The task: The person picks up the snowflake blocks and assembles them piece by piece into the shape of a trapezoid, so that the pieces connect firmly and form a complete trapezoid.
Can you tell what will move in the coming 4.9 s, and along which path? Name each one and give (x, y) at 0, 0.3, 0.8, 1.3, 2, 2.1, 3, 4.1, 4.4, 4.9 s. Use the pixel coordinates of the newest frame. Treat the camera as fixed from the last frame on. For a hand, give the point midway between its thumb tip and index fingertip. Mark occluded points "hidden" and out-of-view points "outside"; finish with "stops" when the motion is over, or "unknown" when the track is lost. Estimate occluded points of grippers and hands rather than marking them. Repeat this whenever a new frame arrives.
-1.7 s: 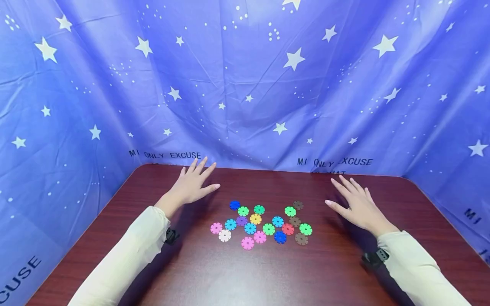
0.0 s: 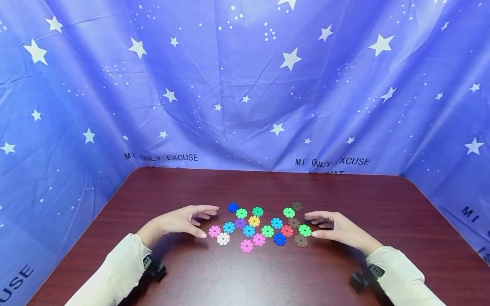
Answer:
green snowflake block: (305, 230) (305, 230) (305, 230) (305, 229) (307, 229) (308, 229) (310, 228) (293, 215) (288, 213) (282, 214)
pink snowflake block: (214, 231) (214, 231) (214, 231) (215, 230) (215, 231) (214, 231) (214, 228) (238, 215) (251, 216) (262, 219)
left hand: (216, 223) (217, 226) (217, 230) (218, 230) (218, 233) (218, 232) (220, 231) (241, 215) (256, 215) (266, 216)
right hand: (314, 226) (311, 229) (310, 229) (310, 230) (310, 230) (310, 229) (312, 230) (297, 217) (294, 216) (287, 216)

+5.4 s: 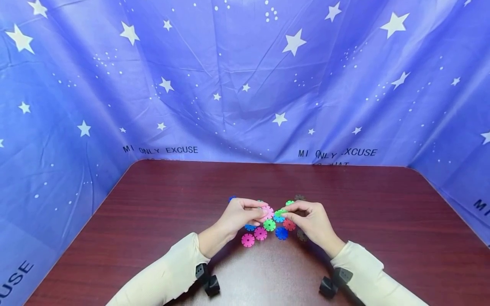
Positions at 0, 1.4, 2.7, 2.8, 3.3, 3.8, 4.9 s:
green snowflake block: (280, 213) (278, 217) (290, 217) (290, 218) (289, 219) (288, 219) (288, 213)
pink snowflake block: (266, 212) (267, 217) (278, 218) (277, 219) (277, 219) (276, 219) (276, 215)
white snowflake block: (225, 233) (225, 233) (225, 233) (225, 233) (225, 234) (225, 235) (235, 221)
left hand: (270, 211) (273, 215) (230, 230) (226, 231) (226, 233) (229, 239) (239, 222)
right hand: (286, 215) (284, 220) (292, 222) (291, 222) (291, 224) (290, 224) (291, 217)

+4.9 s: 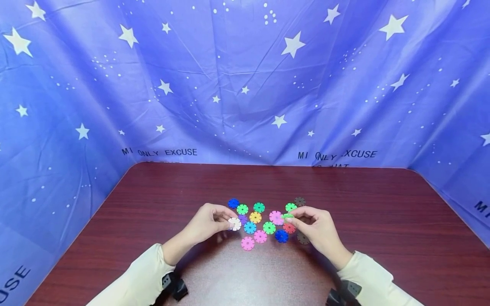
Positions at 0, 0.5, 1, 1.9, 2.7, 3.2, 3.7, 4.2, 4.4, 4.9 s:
white snowflake block: (234, 224) (251, 214) (259, 213) (265, 214) (268, 213) stops
left hand: (238, 224) (255, 214) (262, 214) (270, 214) (238, 218) (231, 220) (233, 224) (233, 226) (231, 226) (230, 219)

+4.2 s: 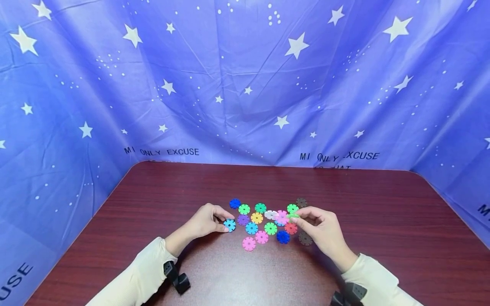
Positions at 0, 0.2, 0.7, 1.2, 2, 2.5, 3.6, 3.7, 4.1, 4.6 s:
green snowflake block: (293, 216) (294, 215) (294, 214) (295, 214) (294, 214) (298, 219) (303, 225) stops
pink snowflake block: (282, 218) (283, 216) (283, 216) (284, 215) (281, 215) (285, 218) hidden hidden (297, 219) (297, 219)
white snowflake block: (270, 215) (271, 214) (272, 213) (273, 212) (272, 212) (275, 216) (280, 221) (281, 220) stops
light blue snowflake block: (230, 225) (227, 224) (228, 221) (244, 209) (259, 212) (265, 216) (270, 220) stops
left hand: (235, 226) (233, 226) (231, 219) (246, 206) (261, 210) (267, 214) (271, 217) (266, 215) (240, 205) (236, 201)
right hand: (297, 220) (296, 220) (297, 219) (299, 219) (297, 218) (291, 218) (285, 223) stops

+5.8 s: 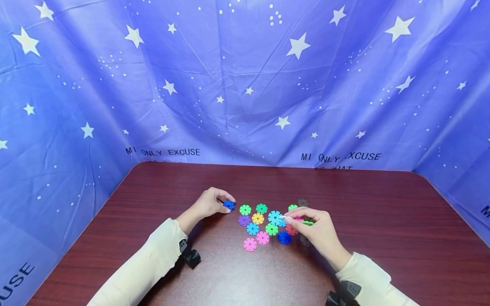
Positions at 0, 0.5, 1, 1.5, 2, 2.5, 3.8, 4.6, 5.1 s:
green snowflake block: (308, 223) (308, 223) (308, 223) (308, 223) (307, 223) hidden (308, 250) (311, 255) (305, 252)
pink snowflake block: (299, 220) (298, 220) (298, 219) (298, 219) hidden hidden (301, 244) (304, 246) (300, 244)
white snowflake block: (286, 218) (285, 217) (287, 217) (286, 217) (286, 217) (287, 217) (293, 237) stops
light blue snowflake block: (275, 218) (275, 217) (276, 217) (276, 217) (275, 216) (276, 217) (285, 231) (290, 228) (289, 228)
dark blue snowflake block: (229, 205) (237, 206) (256, 213) (262, 212) (265, 212) (266, 213) (279, 221) stops
left hand: (235, 208) (242, 207) (261, 213) (267, 213) (269, 213) (271, 214) (280, 219) (245, 209) (249, 210)

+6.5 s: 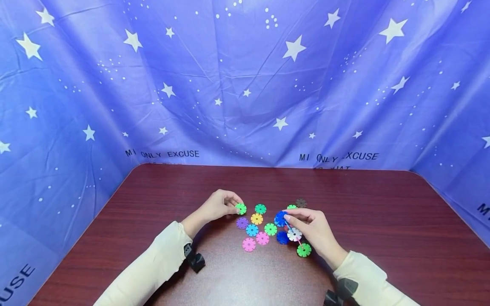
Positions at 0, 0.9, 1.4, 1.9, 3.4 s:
green snowflake block: (304, 250) (306, 255) (306, 256) (306, 250) (304, 265)
pink snowflake block: (299, 242) (301, 246) (301, 247) (301, 243) (299, 255)
white snowflake block: (294, 234) (295, 237) (296, 237) (295, 235) (294, 244)
green snowflake block: (240, 208) (269, 215) (271, 216) (272, 218) (271, 222)
left hand: (245, 210) (274, 218) (276, 219) (278, 220) (273, 222)

